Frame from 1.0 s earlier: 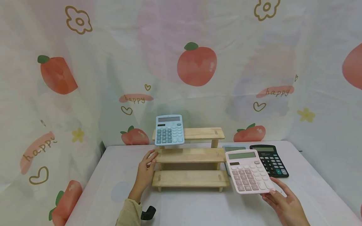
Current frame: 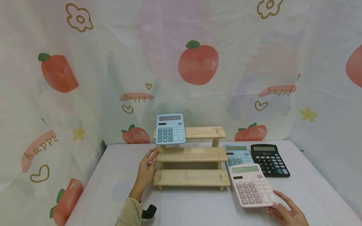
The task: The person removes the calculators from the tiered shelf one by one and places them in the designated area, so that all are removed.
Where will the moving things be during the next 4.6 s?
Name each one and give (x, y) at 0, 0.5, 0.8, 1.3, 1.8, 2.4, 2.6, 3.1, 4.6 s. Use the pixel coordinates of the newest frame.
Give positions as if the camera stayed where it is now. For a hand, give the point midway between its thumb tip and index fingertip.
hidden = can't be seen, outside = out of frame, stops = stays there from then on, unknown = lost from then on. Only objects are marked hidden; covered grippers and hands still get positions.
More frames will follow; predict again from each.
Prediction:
pink calculator: (252, 185) (252, 189) (252, 190) (253, 191) (252, 192) stops
right hand: (281, 195) (279, 198) (278, 198) (278, 201) (279, 202) (283, 198) (282, 195) (273, 183) (220, 153)

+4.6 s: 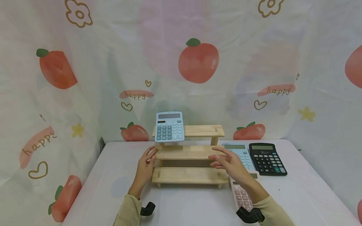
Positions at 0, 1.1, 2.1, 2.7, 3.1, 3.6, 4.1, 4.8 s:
light blue calculator: (170, 127) (170, 127) (170, 127) (170, 127) (170, 127) (172, 129) (176, 131) (181, 134)
right hand: (219, 151) (193, 140) (187, 134) (188, 133) (189, 134) (192, 136) (197, 138) (203, 142)

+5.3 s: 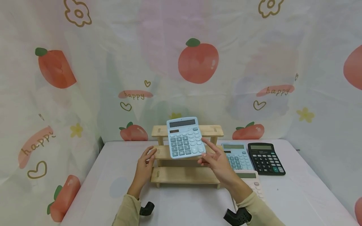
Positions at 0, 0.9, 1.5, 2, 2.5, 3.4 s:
light blue calculator: (186, 138) (198, 143) (208, 150) (218, 157) (235, 164) (258, 173)
right hand: (208, 146) (221, 151) (231, 158) (242, 166) (260, 173) (283, 183)

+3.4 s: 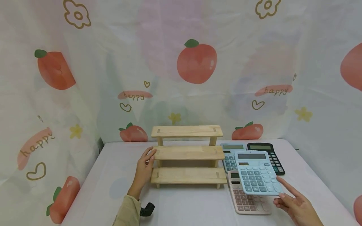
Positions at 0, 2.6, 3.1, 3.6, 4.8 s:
light blue calculator: (257, 173) (282, 191) stops
right hand: (282, 182) (309, 200) unknown

